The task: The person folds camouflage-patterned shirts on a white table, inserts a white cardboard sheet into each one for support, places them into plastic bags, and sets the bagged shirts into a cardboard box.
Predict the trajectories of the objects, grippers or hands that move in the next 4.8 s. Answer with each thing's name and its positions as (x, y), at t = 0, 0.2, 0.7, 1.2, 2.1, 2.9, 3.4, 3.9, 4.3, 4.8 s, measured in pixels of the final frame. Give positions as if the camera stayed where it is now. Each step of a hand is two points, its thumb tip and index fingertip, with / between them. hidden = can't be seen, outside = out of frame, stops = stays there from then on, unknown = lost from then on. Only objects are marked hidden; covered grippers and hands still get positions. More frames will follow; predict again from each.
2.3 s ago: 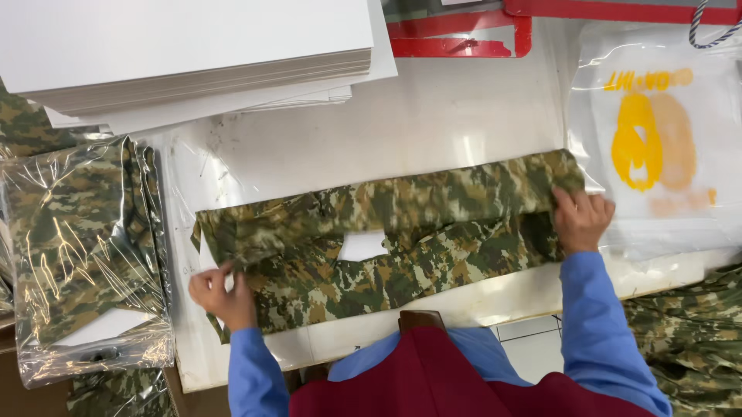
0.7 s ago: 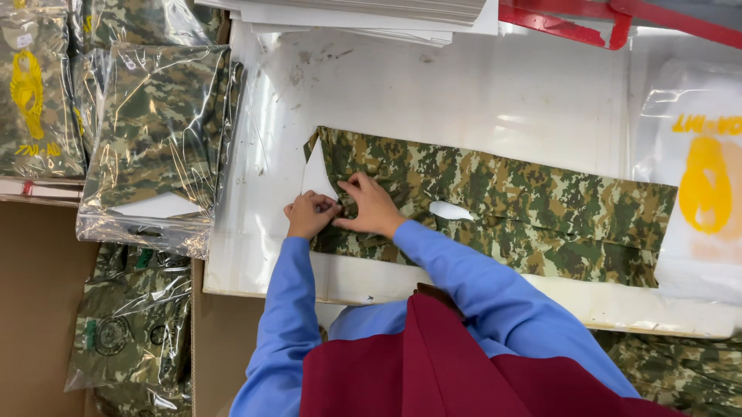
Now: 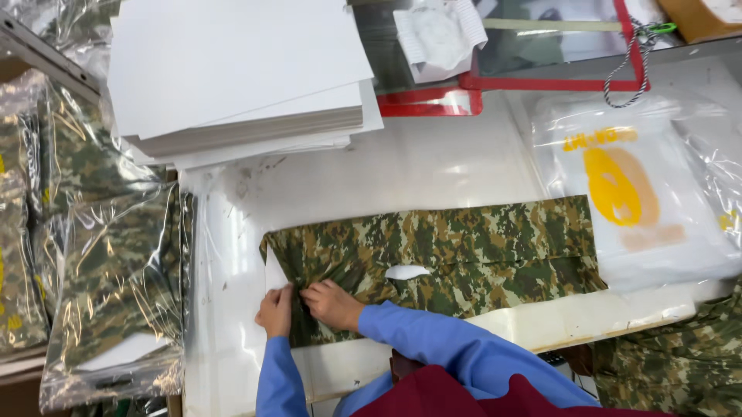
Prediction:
camouflage shirt: (435, 264) (436, 261) (431, 267) (428, 266) (441, 264) (444, 261) (409, 261) (320, 272) (343, 240) (369, 215)
left hand: (291, 283)/(292, 290) (299, 284)/(292, 288) (299, 288)/(292, 290) (290, 291)/(283, 294) (291, 296)/(292, 300) (291, 291)/(285, 298) (272, 297)/(263, 287) (228, 334)/(220, 321) (323, 336)/(318, 331) (336, 262)/(328, 279)
right hand: (304, 304)/(308, 303) (317, 314)/(304, 307) (424, 48)/(427, 30) (326, 158)/(300, 164) (285, 288)/(282, 290) (302, 292)/(297, 292) (514, 234)/(568, 224) (287, 320)/(287, 264) (392, 272)/(373, 261) (426, 264)/(430, 266)

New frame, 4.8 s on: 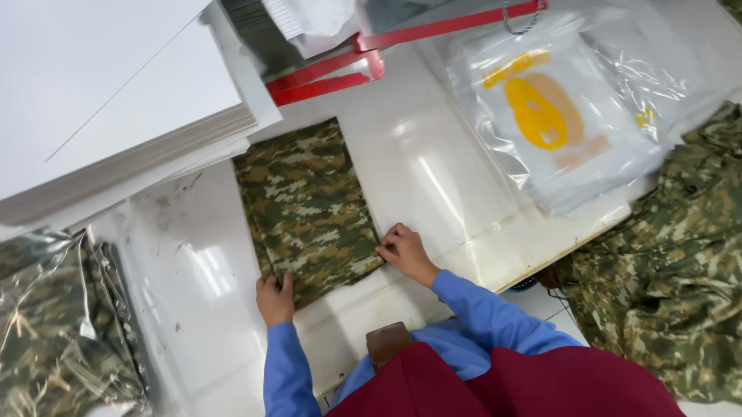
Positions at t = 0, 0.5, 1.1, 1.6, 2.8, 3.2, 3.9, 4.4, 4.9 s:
camouflage shirt: (310, 211) (324, 246) (337, 252) (326, 251) stops
clear plastic bag with yellow logo: (543, 114) (541, 111) (523, 103) (344, 236) (349, 241) (328, 243) (283, 240) (256, 168) (274, 170)
left hand: (288, 270)/(286, 288) (326, 322)/(308, 323) (307, 308)/(286, 297) (309, 289)/(327, 292) (341, 304)/(327, 325) (288, 317)/(284, 305) (263, 342)/(235, 318) (210, 217)/(179, 196) (236, 227)/(205, 200)
right hand: (378, 247)/(383, 248) (508, 163)/(522, 160) (556, 58)/(554, 64) (313, 293)/(310, 297) (337, 272)/(337, 275) (337, 302)/(307, 302) (357, 247)/(344, 238) (299, 143)/(299, 124) (320, 147)/(319, 132)

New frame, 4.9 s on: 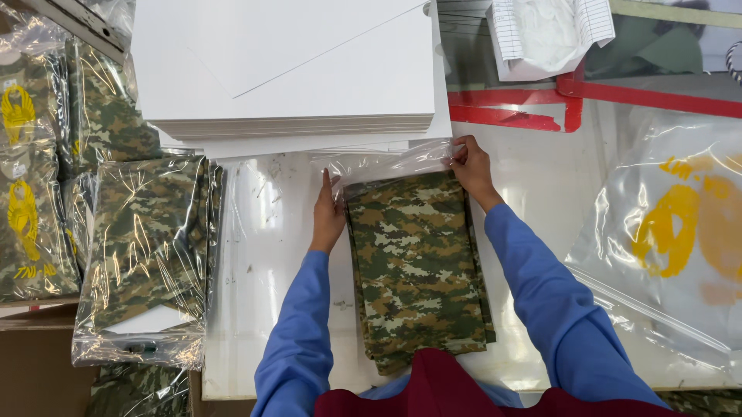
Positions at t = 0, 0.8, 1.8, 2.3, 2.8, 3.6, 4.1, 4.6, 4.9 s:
camouflage shirt: (417, 269) (437, 290) (424, 293) (437, 272) outside (95, 288) (94, 285) (83, 286) (69, 302)
clear plastic bag with yellow logo: (392, 162) (357, 187) (416, 215) (440, 261) outside (99, 298) (104, 285) (92, 288) (79, 303)
left hand: (338, 205)/(323, 169) (430, 191)/(429, 183) (358, 303)/(360, 277) (368, 340)/(367, 311) outside (60, 390)/(76, 378) (158, 345)/(157, 346) (156, 348)/(144, 360) (146, 370)/(148, 367)
right hand: (447, 160)/(455, 145) (468, 215)/(472, 200) (491, 294)/(484, 297) (499, 348)/(498, 349) (649, 393)/outside (179, 352)/(179, 348) (152, 317)/(151, 314) (165, 339)/(161, 337) (161, 338)/(147, 338)

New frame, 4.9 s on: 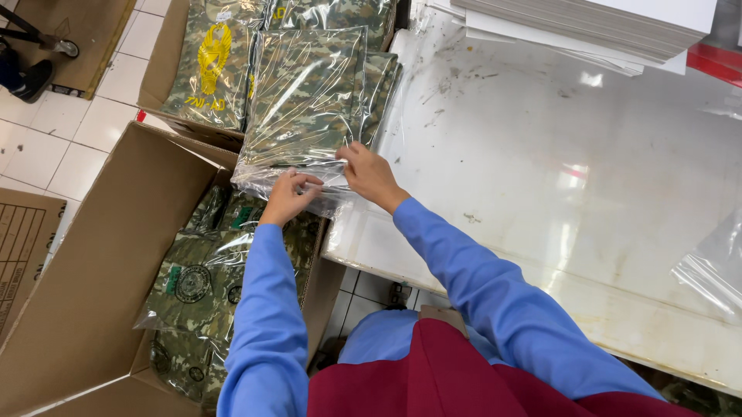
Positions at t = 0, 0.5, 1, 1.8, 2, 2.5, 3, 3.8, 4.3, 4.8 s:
camouflage shirt: (307, 100) (308, 100) (306, 100) (323, 132) (318, 133) (320, 117) stops
clear plastic bag with yellow logo: (305, 108) (305, 108) (304, 108) (321, 141) (317, 140) (321, 123) stops
left hand: (321, 190)/(321, 189) (318, 181)/(306, 183) (330, 169)/(327, 162) (332, 203)/(301, 230) (328, 190)/(289, 219) (346, 193)/(309, 186) unknown
right hand: (347, 166)/(338, 161) (323, 159)/(333, 166) (320, 163)/(330, 170) (370, 204)/(390, 186) (357, 195)/(368, 174) (455, 274)/(446, 264) outside outside outside outside

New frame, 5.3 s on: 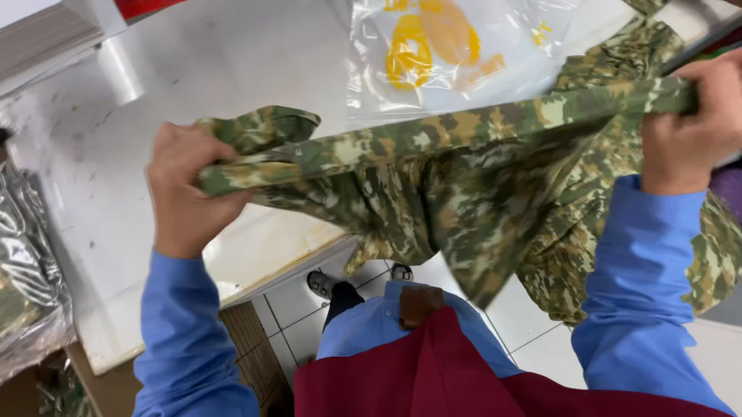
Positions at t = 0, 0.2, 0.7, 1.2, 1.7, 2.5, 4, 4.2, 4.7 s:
camouflage shirt: (452, 174) (383, 276) (219, 167) (245, 189) (253, 179) (233, 137) (229, 175) (207, 167) (250, 156)
white cardboard sheet: hidden hidden hidden hidden outside outside outside outside (135, 184)
left hand: (248, 181)/(237, 177) (16, 409)/(1, 415) outside (110, 267)/(85, 263) (145, 167)/(115, 132) (55, 124)/(40, 115) (199, 273)/(155, 271) (239, 242)/(190, 221) (128, 303)/(106, 301)
right hand: (675, 68)/(680, 89) (671, 83)/(655, 71) (299, 1)/outside (321, 178)/(333, 156) (247, 109)/(259, 89) (256, 101)/(276, 87) outside outside (233, 184)/(235, 170)

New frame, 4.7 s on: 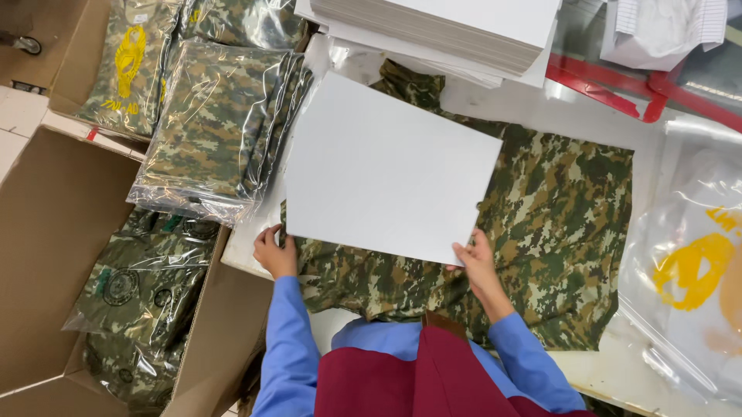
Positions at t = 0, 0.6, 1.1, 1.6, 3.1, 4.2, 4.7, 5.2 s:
camouflage shirt: (487, 232) (465, 224) (466, 215) (465, 215) (467, 209) (452, 219) (439, 243) (514, 253)
white cardboard sheet: (388, 174) (369, 206) (368, 207) (377, 190) stops
left hand: (291, 239)/(280, 225) (285, 229)/(277, 227) (280, 285)/(251, 283) (313, 271)/(318, 271) (354, 176)/(347, 179) (382, 100)/(377, 98) (341, 209)/(337, 209) (399, 224)/(390, 196)
right hand: (458, 244)/(466, 232) (426, 259)/(450, 237) (419, 260)/(434, 230) (420, 258)/(414, 232) (631, 262)/(629, 261) (623, 196)/(629, 190) (600, 263)/(629, 265) (646, 254)/(692, 245)

